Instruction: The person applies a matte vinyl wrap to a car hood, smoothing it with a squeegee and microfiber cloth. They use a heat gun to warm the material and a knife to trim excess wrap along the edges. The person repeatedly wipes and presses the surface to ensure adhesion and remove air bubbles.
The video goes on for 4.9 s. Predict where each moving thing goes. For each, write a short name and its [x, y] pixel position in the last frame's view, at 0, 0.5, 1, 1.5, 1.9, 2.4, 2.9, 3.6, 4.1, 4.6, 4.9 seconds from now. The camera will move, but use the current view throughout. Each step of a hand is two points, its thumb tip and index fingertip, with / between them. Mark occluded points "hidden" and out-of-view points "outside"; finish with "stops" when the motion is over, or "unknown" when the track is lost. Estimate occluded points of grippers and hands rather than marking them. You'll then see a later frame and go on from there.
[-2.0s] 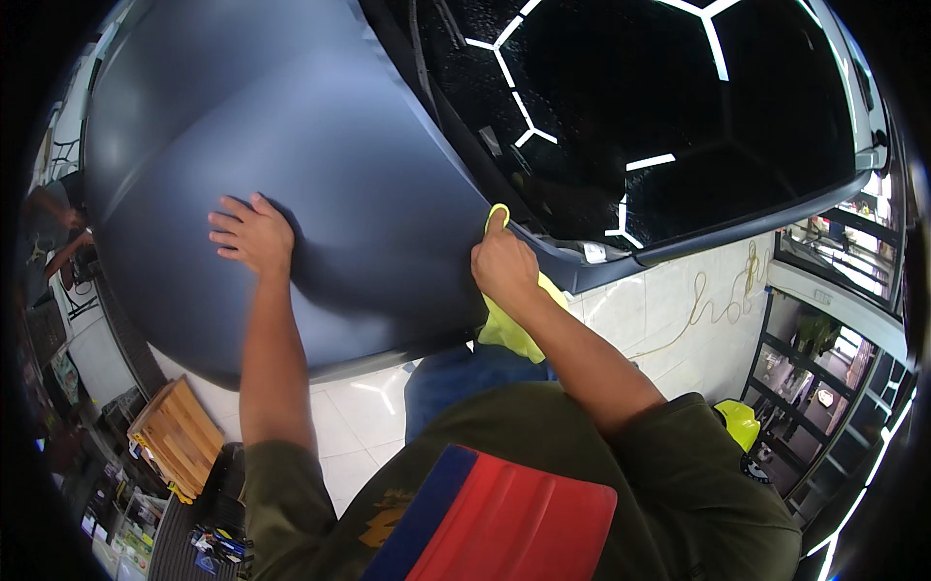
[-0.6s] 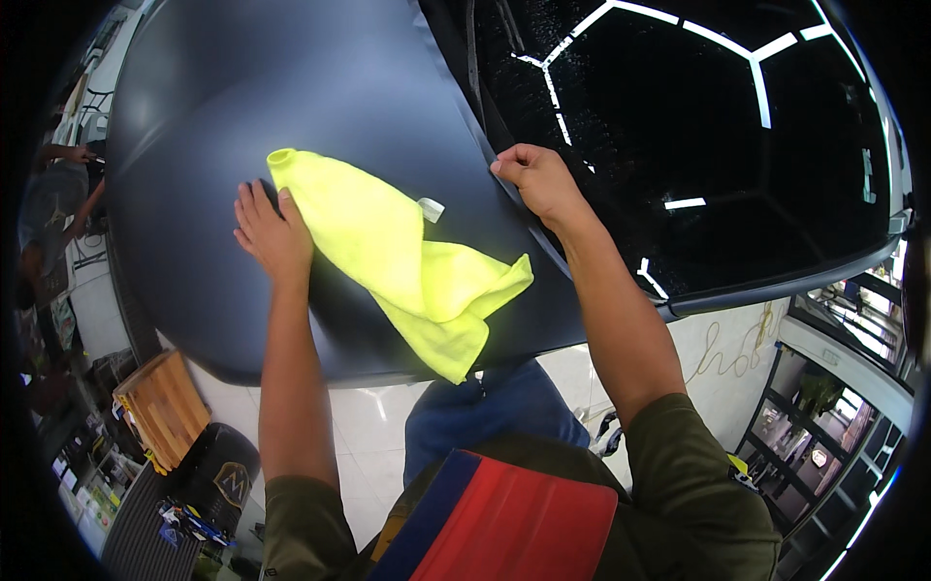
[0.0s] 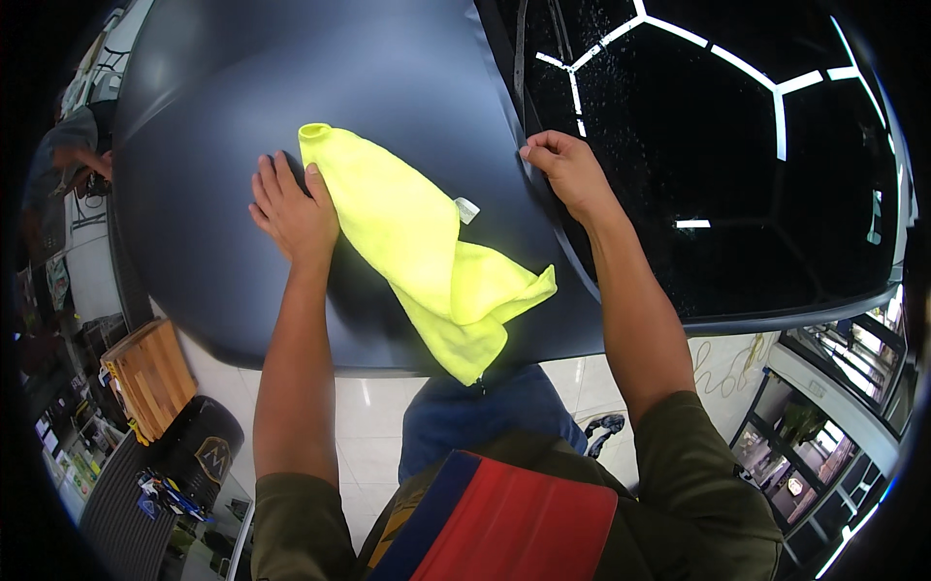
neon yellow microfiber cloth: [422, 254] [422, 254] [422, 254] [422, 254] [422, 254] [422, 254] [418, 250] [515, 321] [493, 308] [467, 228] [446, 169]
red squeegee with blue felt edge: [502, 523] [502, 523] [520, 252] [538, 119] [394, 144] [394, 144] [394, 144] [457, 182] [269, 115] hidden hidden
right hand: [524, 153]/[523, 153] [606, 179]/[586, 141] [553, 261]/[543, 230] [535, 148]/[533, 125] [526, 237]/[533, 209] [554, 233]/[548, 217] [467, 211]/[490, 190] [558, 284]/[581, 247] [533, 258]/[558, 220] [463, 120]/[481, 116] [447, 64]/[456, 56]

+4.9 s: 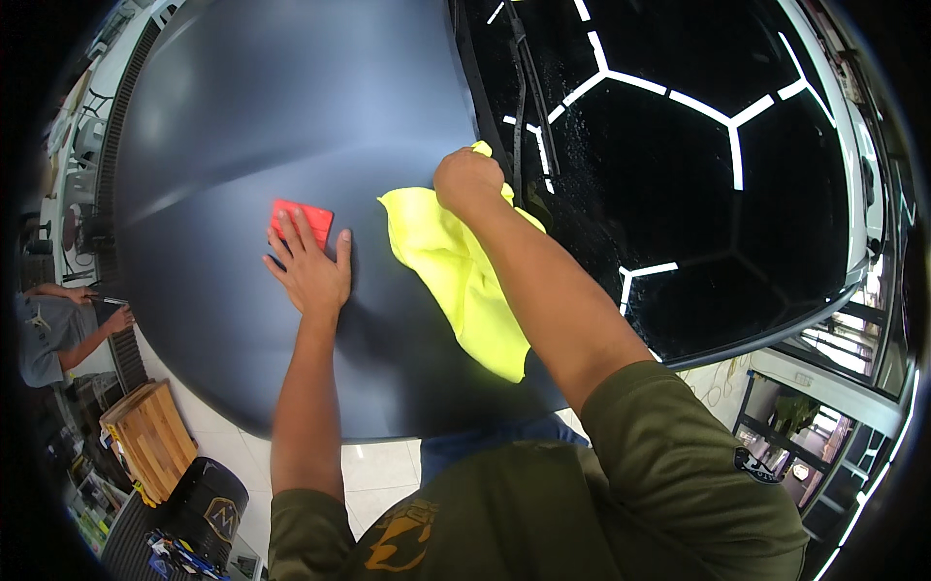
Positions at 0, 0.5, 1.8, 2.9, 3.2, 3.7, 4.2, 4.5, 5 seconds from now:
neon yellow microfiber cloth: [458, 272] [469, 290] [419, 100] [466, 304] [502, 367] [550, 400] [543, 409] [544, 409] [534, 410]
right hand: [456, 182]/[461, 170] [471, 207]/[482, 198] [425, 19]/[428, 17] [486, 236]/[496, 209] [525, 329]/[534, 298] [586, 394]/[593, 368] [577, 399]/[588, 373] [576, 389]/[582, 365] [568, 379]/[571, 363]

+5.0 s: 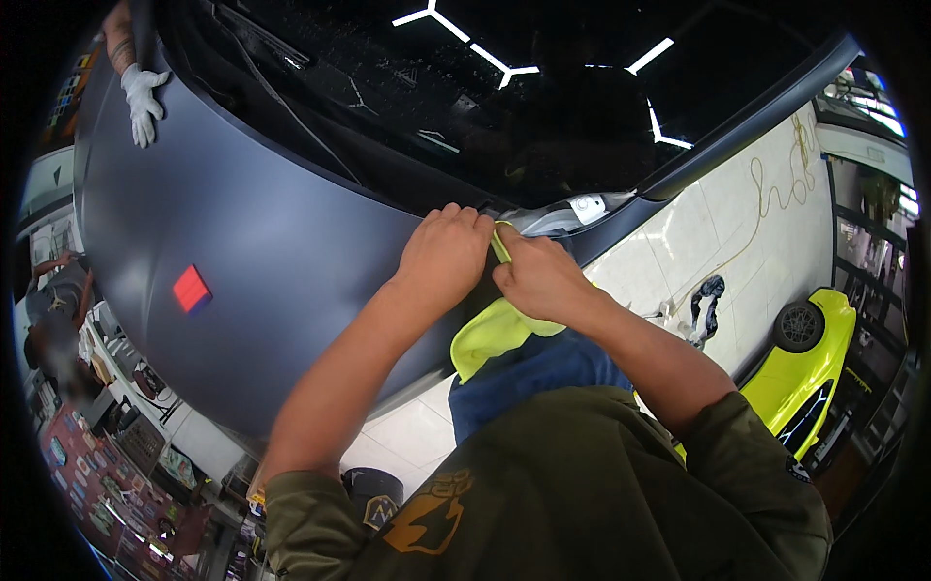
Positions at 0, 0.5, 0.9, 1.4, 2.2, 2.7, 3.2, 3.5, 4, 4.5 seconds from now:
neon yellow microfiber cloth: [499, 322] [480, 329] [457, 329] [407, 312] [328, 246] [305, 200] [277, 142] [253, 118] [231, 85] [211, 61]
left hand: [474, 246]/[477, 236] [424, 233]/[429, 229] [236, 222]/[223, 196] [244, 216]/[217, 200] [247, 218]/[218, 199] [253, 219]/[224, 200] [265, 224]/[235, 202] [265, 222]/[239, 202] [262, 223]/[236, 204] [264, 222]/[244, 204]
right hand: [505, 269]/[507, 242] [475, 268]/[480, 241] [423, 256]/[436, 231] [360, 226]/[382, 199] [256, 165]/[286, 135] [221, 135]/[254, 108] [195, 103]/[216, 98] [177, 85]/[191, 83] [156, 58]/[165, 57] [148, 35]/[154, 35]

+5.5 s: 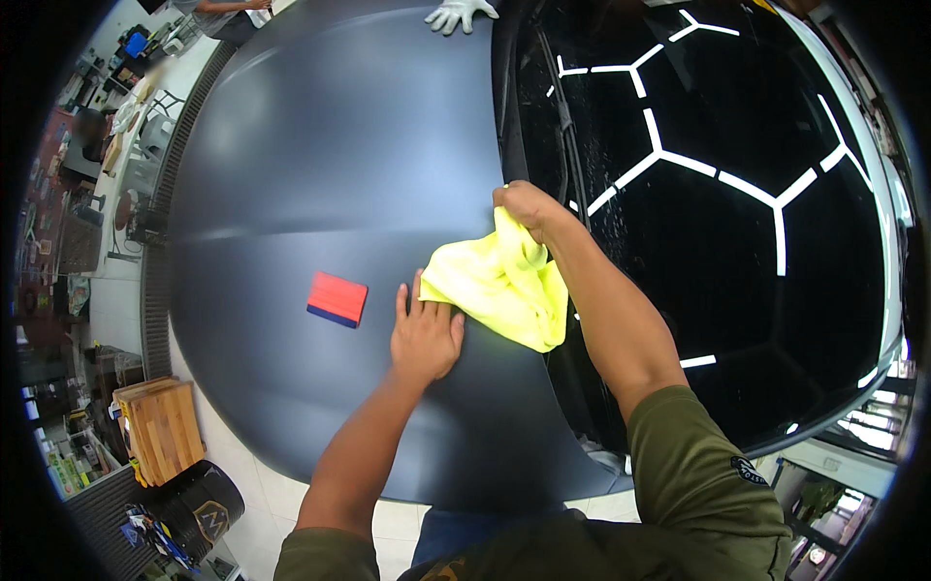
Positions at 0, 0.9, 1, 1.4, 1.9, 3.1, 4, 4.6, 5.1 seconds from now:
neon yellow microfiber cloth: [506, 283] [577, 476] [586, 479] [668, 504] [629, 481] [590, 502] [504, 362] [475, 161] [464, 135]
left hand: [459, 317]/[447, 285] [533, 382]/[535, 380] [536, 394]/[532, 393] [567, 437]/[565, 435] [584, 460]/[588, 458] [568, 446]/[564, 441] [440, 279]/[411, 241] [442, 288]/[409, 246] [447, 292]/[413, 250]
right hand: [494, 202]/[493, 215] [562, 448]/[562, 426] [568, 456]/[568, 437] [686, 526]/[687, 494] [609, 502]/[618, 480] [590, 478]/[593, 461] [508, 242]/[502, 251] [481, 51]/[475, 57] [485, 32]/[478, 39]

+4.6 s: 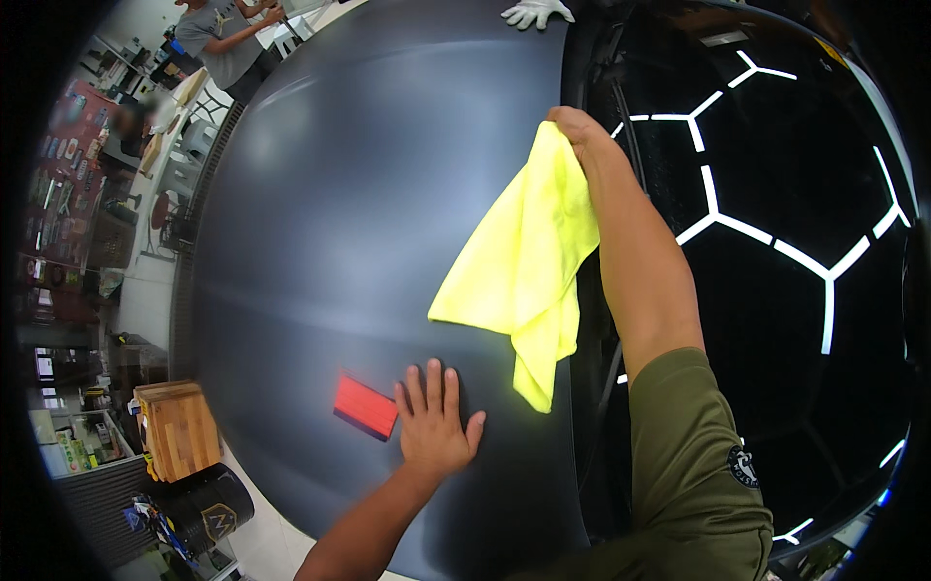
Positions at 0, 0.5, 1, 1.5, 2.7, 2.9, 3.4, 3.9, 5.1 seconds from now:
neon yellow microfiber cloth: [528, 259] [517, 220] [483, 349] [531, 509] [563, 566] [563, 574] [494, 558] [382, 421] [432, 566]
red squeegee with blue felt edge: [365, 408] [365, 408] [365, 408] [365, 408] [345, 485] [348, 497] [340, 473] [288, 462] hidden
left hand: [478, 416]/[447, 372] [482, 420]/[451, 374] [478, 410]/[451, 376] [465, 396]/[439, 361] [348, 483]/[337, 471] [380, 489]/[350, 476] [349, 468]/[325, 439] [295, 456]/[277, 434] [280, 530]/[277, 513]
right hand: [543, 120]/[536, 128] [548, 93]/[540, 101] [543, 311]/[539, 318] [567, 531]/[572, 509] [491, 552]/[509, 537] [521, 563]/[546, 554] [459, 556]/[476, 539] [322, 420]/[329, 391] [387, 544]/[400, 547]

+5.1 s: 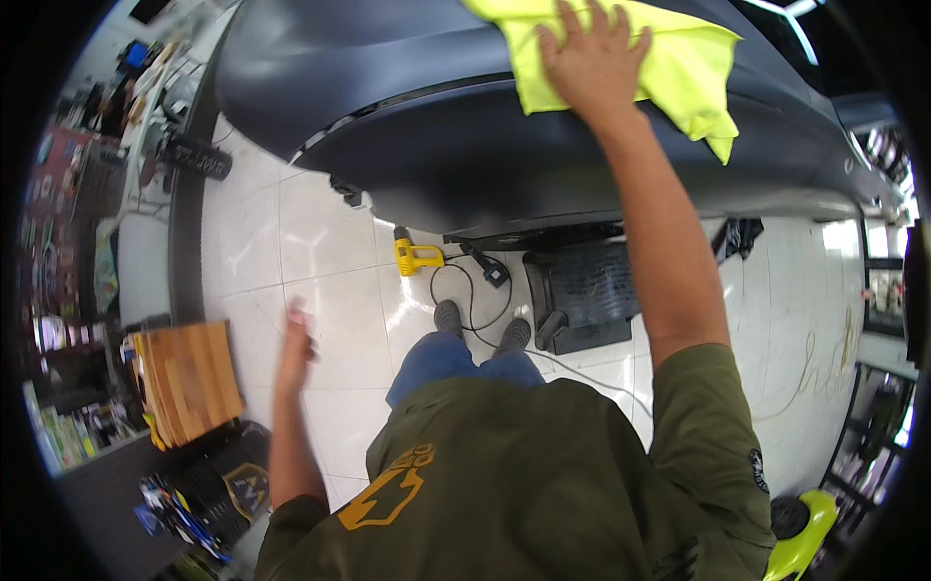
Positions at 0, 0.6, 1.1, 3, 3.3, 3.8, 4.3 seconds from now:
neon yellow microfiber cloth: [633, 58] [455, 27] [583, 6] [263, 47] [442, 65] [277, 24] [310, 275]
left hand: [302, 318]/[300, 301] [350, 401]/[360, 414] [314, 404]/[324, 406] [242, 46]/[252, 45] [223, 47]/[231, 45] outside [280, 10]/outside
right hand: [549, 30]/outside [395, 33]/outside outside [231, 69]/[245, 44] [433, 26]/[489, 33] [255, 54]/[266, 39] [312, 308]/[338, 327]

